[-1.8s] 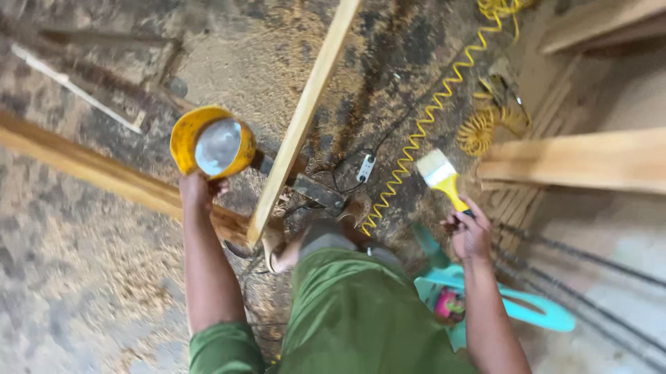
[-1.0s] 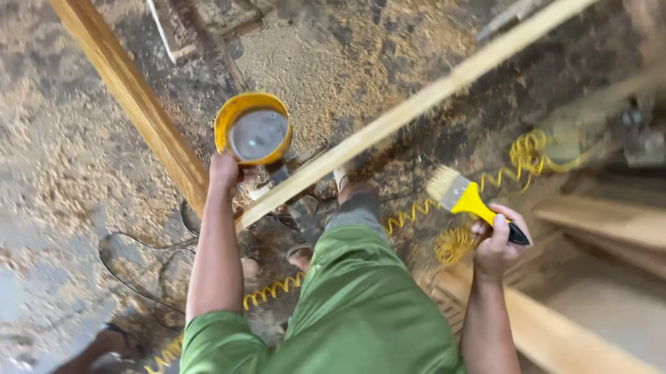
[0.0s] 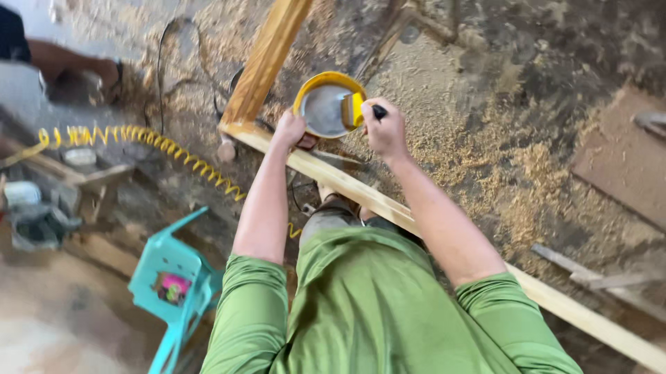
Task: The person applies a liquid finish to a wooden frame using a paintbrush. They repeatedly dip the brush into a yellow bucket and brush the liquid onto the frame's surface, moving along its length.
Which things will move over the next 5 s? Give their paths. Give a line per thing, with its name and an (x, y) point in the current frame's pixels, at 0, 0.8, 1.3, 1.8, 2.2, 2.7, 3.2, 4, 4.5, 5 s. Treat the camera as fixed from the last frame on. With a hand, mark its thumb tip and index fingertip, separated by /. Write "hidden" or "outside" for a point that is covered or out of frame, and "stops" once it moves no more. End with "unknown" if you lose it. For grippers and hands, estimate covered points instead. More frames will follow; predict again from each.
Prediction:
yellow plastic bucket: (329, 105) (286, 144) (268, 184) (271, 195) (264, 198) (270, 200) (270, 202) stops
yellow-handled paintbrush: (359, 109) (328, 132) (286, 157) (307, 151) (281, 115) (333, 133) (299, 122) (321, 128) (284, 107) (391, 162)
left hand: (301, 121)/(305, 109) (258, 174)/(258, 146) (252, 218)/(248, 194) (270, 230)/(269, 216) (266, 231)/(266, 219) (269, 230)/(266, 220) (270, 231)/(270, 221) stops
right hand: (362, 106)/(358, 110) (350, 129)/(344, 128) (296, 153)/(292, 149) (338, 132)/(325, 138) (302, 120)/(295, 112) (338, 122)/(336, 125) (315, 111)/(309, 114) (336, 115)/(337, 119) (302, 95)/(301, 100) (408, 151)/(407, 157)

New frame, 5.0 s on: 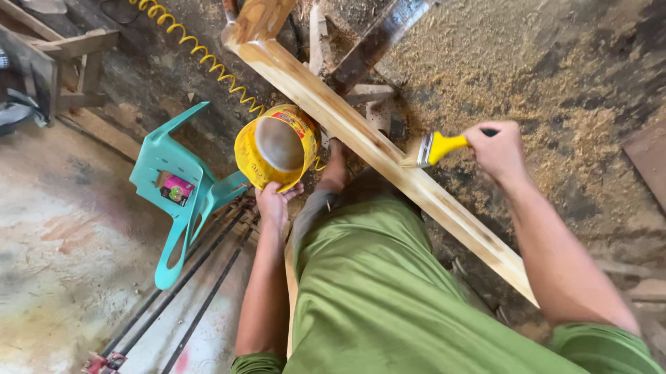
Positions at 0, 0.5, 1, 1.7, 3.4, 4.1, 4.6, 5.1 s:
yellow plastic bucket: (277, 148) (280, 147) (280, 143) (271, 144) (267, 158) stops
yellow-handled paintbrush: (441, 146) (254, 55) (232, 66) (390, 163) (378, 85) (394, 126) (412, 121) (304, 44)
left hand: (278, 183)/(282, 172) (280, 178)/(288, 169) (279, 174)/(286, 165) (259, 176)/(261, 159) (261, 195)/(267, 183) (261, 199)/(272, 190) (257, 198)/(264, 186) (257, 202)/(265, 188)
right hand: (469, 140)/(463, 146) (268, 45)/(273, 48) (240, 62)/(244, 61) (414, 171)/(408, 161) (388, 75)/(394, 74) (389, 113)/(398, 116) (415, 107)/(419, 110) (314, 18)/(323, 25)

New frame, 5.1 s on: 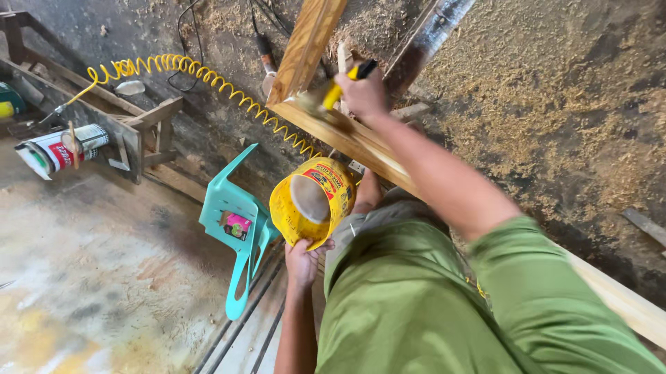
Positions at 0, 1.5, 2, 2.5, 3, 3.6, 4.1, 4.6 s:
yellow plastic bucket: (312, 203) (316, 197) (316, 201) (324, 205) (336, 205) (346, 210) (343, 204) (333, 204)
yellow-handled paintbrush: (335, 92) (354, 82) (476, 142) (509, 189) (398, 128) (359, 218) (407, 187) (483, 178)
left hand: (308, 239)/(314, 225) (310, 235)/(316, 223) (309, 236)/(315, 224) (315, 242)/(321, 228) (324, 240)/(330, 228) (331, 245)/(331, 218) (328, 243)/(332, 225) (320, 242)/(328, 232)
right hand: (342, 68)/(350, 72) (367, 72)/(369, 75) (477, 128)/(482, 129) (507, 173)/(516, 173) (411, 124)/(410, 126) (363, 223)/(370, 215) (415, 176)/(419, 180) (492, 164)/(496, 169)

